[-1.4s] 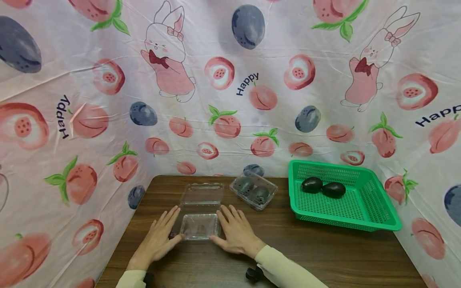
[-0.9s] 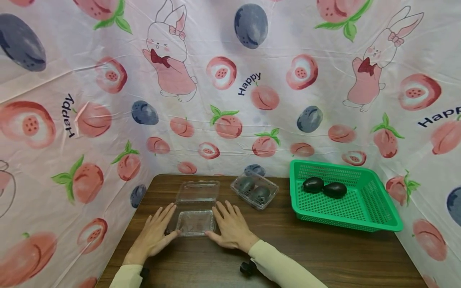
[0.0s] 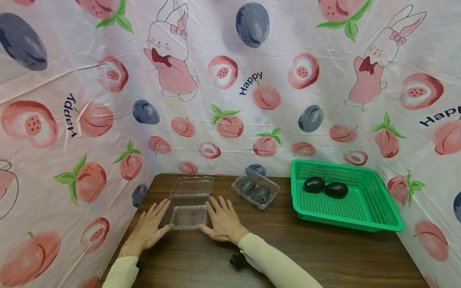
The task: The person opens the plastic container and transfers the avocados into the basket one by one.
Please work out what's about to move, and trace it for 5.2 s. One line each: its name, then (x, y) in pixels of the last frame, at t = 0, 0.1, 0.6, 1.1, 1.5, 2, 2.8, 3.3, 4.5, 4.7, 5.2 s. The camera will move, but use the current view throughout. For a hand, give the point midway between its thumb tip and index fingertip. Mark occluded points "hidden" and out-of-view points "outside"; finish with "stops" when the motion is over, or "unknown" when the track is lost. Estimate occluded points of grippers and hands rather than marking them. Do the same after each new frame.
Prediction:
left hand: (165, 212) (164, 211) (160, 210) (158, 209) (159, 207) (158, 204) (168, 200) (183, 197) (222, 189) (226, 187) (235, 185)
right hand: (195, 212) (194, 212) (190, 210) (187, 210) (186, 211) (184, 209) (195, 206) (212, 204) (243, 191) (245, 191) (248, 190)

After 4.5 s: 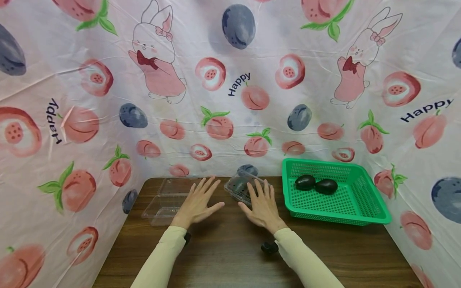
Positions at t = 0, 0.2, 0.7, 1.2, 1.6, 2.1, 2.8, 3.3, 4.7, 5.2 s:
clear plastic clamshell avocado container: (245, 189) (245, 189) (245, 189) (246, 189) (245, 190) (243, 194) (241, 200) (238, 205) (240, 222) (240, 225)
dark green avocado: hidden hidden hidden (251, 194) (250, 195) (250, 198) (248, 203) (246, 208) (247, 223) (247, 226)
left hand: (214, 190) (218, 189) (228, 186) (231, 188) (230, 190) (228, 195) (224, 202) (223, 208) (225, 222) (224, 224)
right hand: (235, 192) (238, 192) (241, 191) (241, 191) (240, 193) (239, 197) (237, 203) (237, 209) (239, 226) (238, 228)

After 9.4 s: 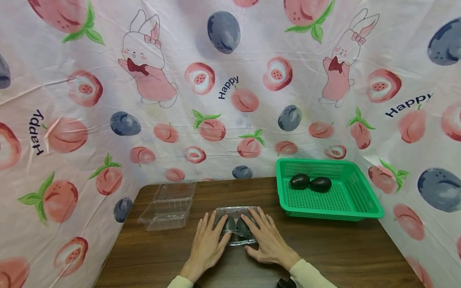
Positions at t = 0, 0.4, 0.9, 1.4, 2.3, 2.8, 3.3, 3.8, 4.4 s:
left hand: (221, 223) (221, 222) (221, 222) (220, 220) (217, 221) (215, 217) (213, 215) (214, 208) (216, 199)
right hand: (235, 229) (234, 225) (234, 223) (236, 223) (235, 219) (237, 214) (240, 211) (246, 214) (243, 223)

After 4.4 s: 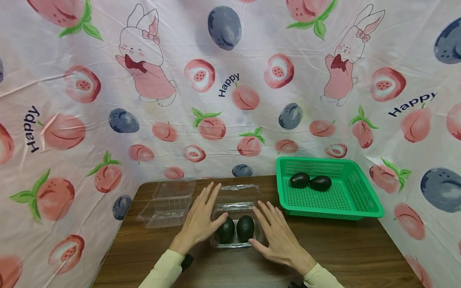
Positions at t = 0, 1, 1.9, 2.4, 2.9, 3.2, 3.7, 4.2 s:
left hand: (216, 198) (215, 192) (217, 188) (216, 186) (216, 186) (216, 188) (217, 196) (219, 206)

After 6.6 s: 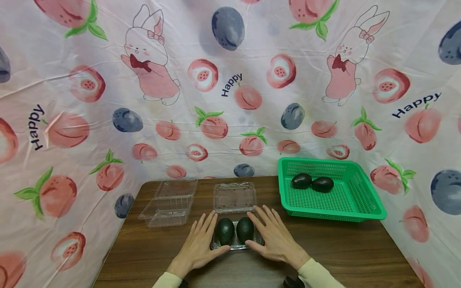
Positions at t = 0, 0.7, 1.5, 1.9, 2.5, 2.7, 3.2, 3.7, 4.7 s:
right hand: (239, 226) (232, 228) (232, 230) (232, 229) (232, 231) stops

